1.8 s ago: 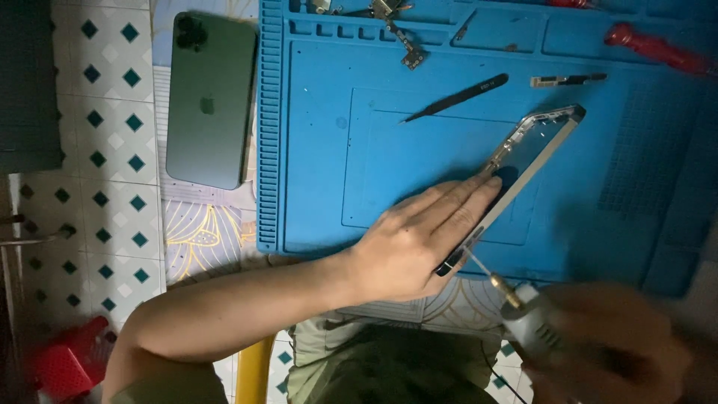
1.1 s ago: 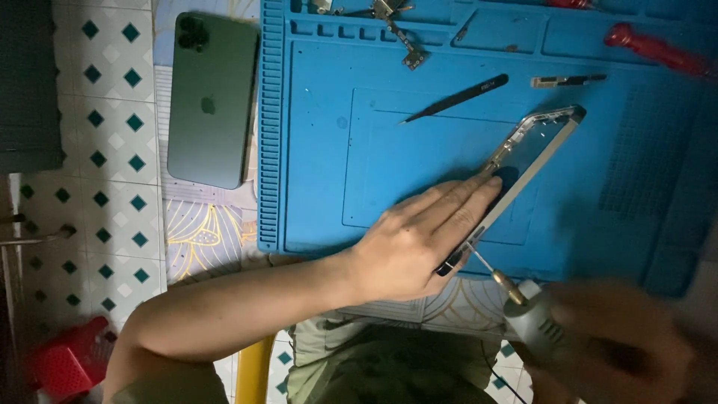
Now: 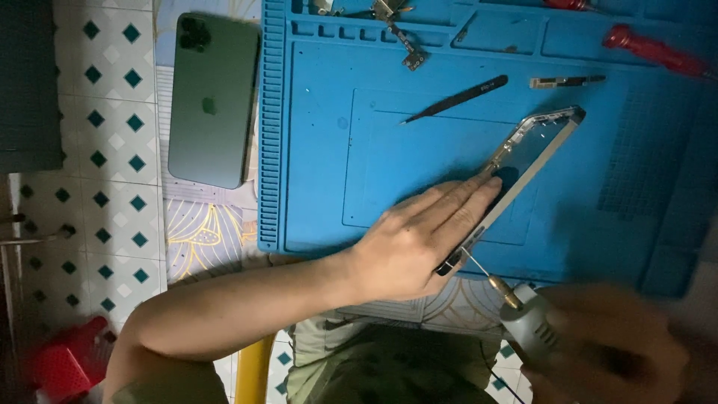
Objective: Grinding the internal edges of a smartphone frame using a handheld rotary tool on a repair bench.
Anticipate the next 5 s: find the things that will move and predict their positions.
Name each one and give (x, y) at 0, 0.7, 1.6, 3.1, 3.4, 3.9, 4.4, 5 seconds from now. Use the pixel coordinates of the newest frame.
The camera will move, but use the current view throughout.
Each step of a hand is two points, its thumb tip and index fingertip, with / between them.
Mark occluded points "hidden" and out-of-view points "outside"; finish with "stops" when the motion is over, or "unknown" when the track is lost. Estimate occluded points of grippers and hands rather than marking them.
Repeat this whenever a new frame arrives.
grey handheld rotary tool: (551, 341) (545, 347) (542, 347) (541, 351) (542, 351) (546, 346) (535, 353) (538, 350)
right hand: (572, 363)/(554, 308) (569, 363)/(550, 312) (524, 380)/(548, 318) (520, 378)/(546, 321) (554, 371)/(546, 318) (548, 372)/(557, 308) (535, 377)/(541, 319) (526, 377)/(541, 341)

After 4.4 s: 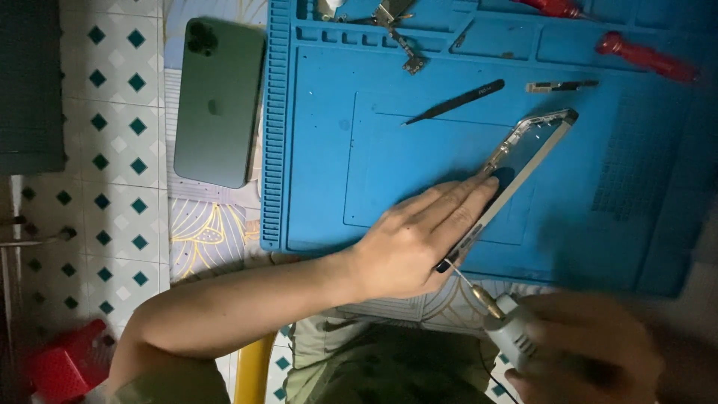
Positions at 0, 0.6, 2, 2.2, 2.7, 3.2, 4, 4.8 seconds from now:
grey handheld rotary tool: (533, 351) (535, 349) (540, 341) (536, 346) (534, 349) (542, 339) (543, 336) (558, 327)
right hand: (532, 375)/(538, 317) (524, 376)/(538, 340) (513, 365)/(529, 361) (511, 367)/(528, 362) (506, 372)/(525, 374) (521, 361)/(551, 309) (521, 360)/(541, 353) (557, 359)/(562, 293)

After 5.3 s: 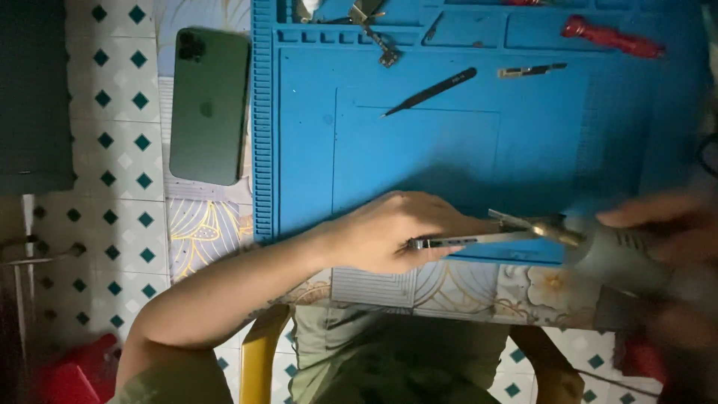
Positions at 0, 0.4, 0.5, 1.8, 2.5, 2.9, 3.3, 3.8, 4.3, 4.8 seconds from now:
metal smartphone frame: (489, 232) (503, 243) stops
grey handheld rotary tool: (635, 261) (621, 294) (615, 293) (610, 292) stops
left hand: (463, 249)/(495, 229) (452, 241)/(495, 243) (453, 244)/(493, 243) (455, 246)/(491, 242) (436, 240)/(488, 243) (440, 240)/(490, 243) (453, 247)/(490, 242) (435, 240)/(489, 243) (453, 248)/(488, 242) (449, 242)/(489, 241)
right hand: (647, 335)/(635, 259) (562, 267)/(516, 235) (617, 328)/(564, 257) (616, 357)/(579, 295) (609, 351)/(588, 288) (603, 349)/(571, 285) (609, 354)/(584, 288) (601, 342)/(575, 285) (608, 344)/(590, 287) (600, 344)/(586, 283)

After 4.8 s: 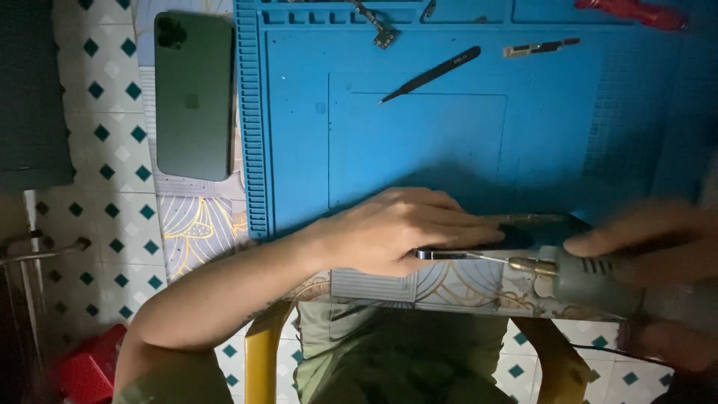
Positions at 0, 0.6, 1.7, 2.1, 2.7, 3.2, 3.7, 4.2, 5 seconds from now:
left hand: (452, 238)/(494, 237) (444, 237)/(495, 236) (453, 240)/(494, 238) (453, 239)/(494, 236) (436, 236)/(493, 239) (431, 233)/(494, 237) (442, 236)/(494, 238) (441, 235)/(495, 237) (457, 244)/(494, 238)
right hand: (610, 342)/(597, 280) (628, 340)/(609, 272) (629, 346)/(591, 274) (633, 340)/(595, 275) (634, 345)/(602, 277) (636, 343)/(597, 274) (633, 339)/(607, 277) (629, 337)/(594, 275) (641, 351)/(594, 277)

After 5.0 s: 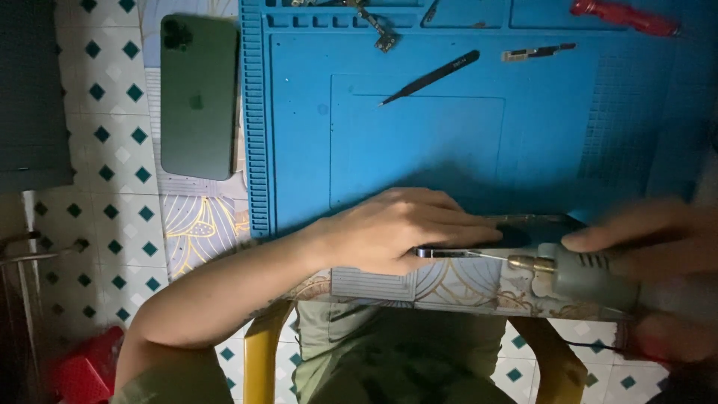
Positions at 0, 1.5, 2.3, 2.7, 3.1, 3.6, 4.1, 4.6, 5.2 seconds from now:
metal smartphone frame: (504, 236) (502, 236) (462, 159) (464, 160) (473, 159) stops
grey handheld rotary tool: (616, 282) (613, 276) (629, 245) (591, 285) (573, 312) (569, 310) (563, 304) (571, 309) (566, 306)
left hand: (456, 243)/(492, 237) (461, 254)/(494, 235) (460, 223)/(438, 146) (463, 227)/(455, 157) (460, 222)/(461, 161) stops
right hand: (637, 349)/(590, 276) (634, 337)/(596, 262) (604, 306)/(635, 218) (571, 327)/(578, 281) (571, 328)/(542, 273) (557, 321)/(531, 265) (553, 315)/(526, 270) (565, 321)/(544, 263) (566, 315)/(539, 262)

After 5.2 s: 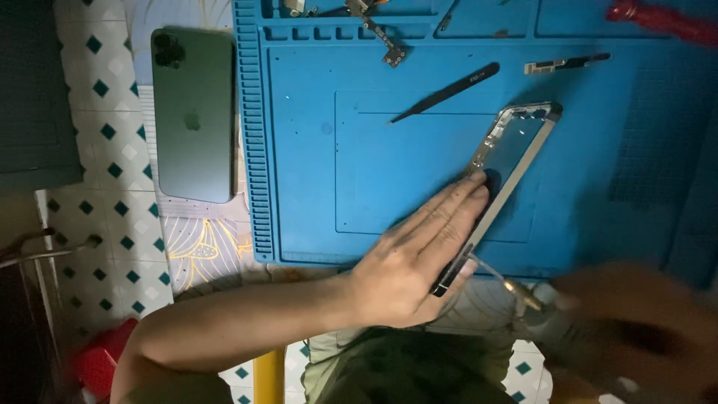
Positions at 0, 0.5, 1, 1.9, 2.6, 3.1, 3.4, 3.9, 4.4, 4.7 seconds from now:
grey handheld rotary tool: (590, 345) (604, 340) (579, 340) (575, 339) (579, 333) (566, 344) (569, 339) (572, 337) (570, 342) (574, 338)
right hand: (589, 353)/(562, 295) (590, 349)/(566, 294) (582, 344)/(555, 291) (575, 340)/(558, 291) (571, 338)/(559, 284) (525, 351)/(541, 301) (531, 351)/(541, 306) (533, 352)/(552, 296) (547, 354)/(550, 293) (551, 353)/(553, 301)

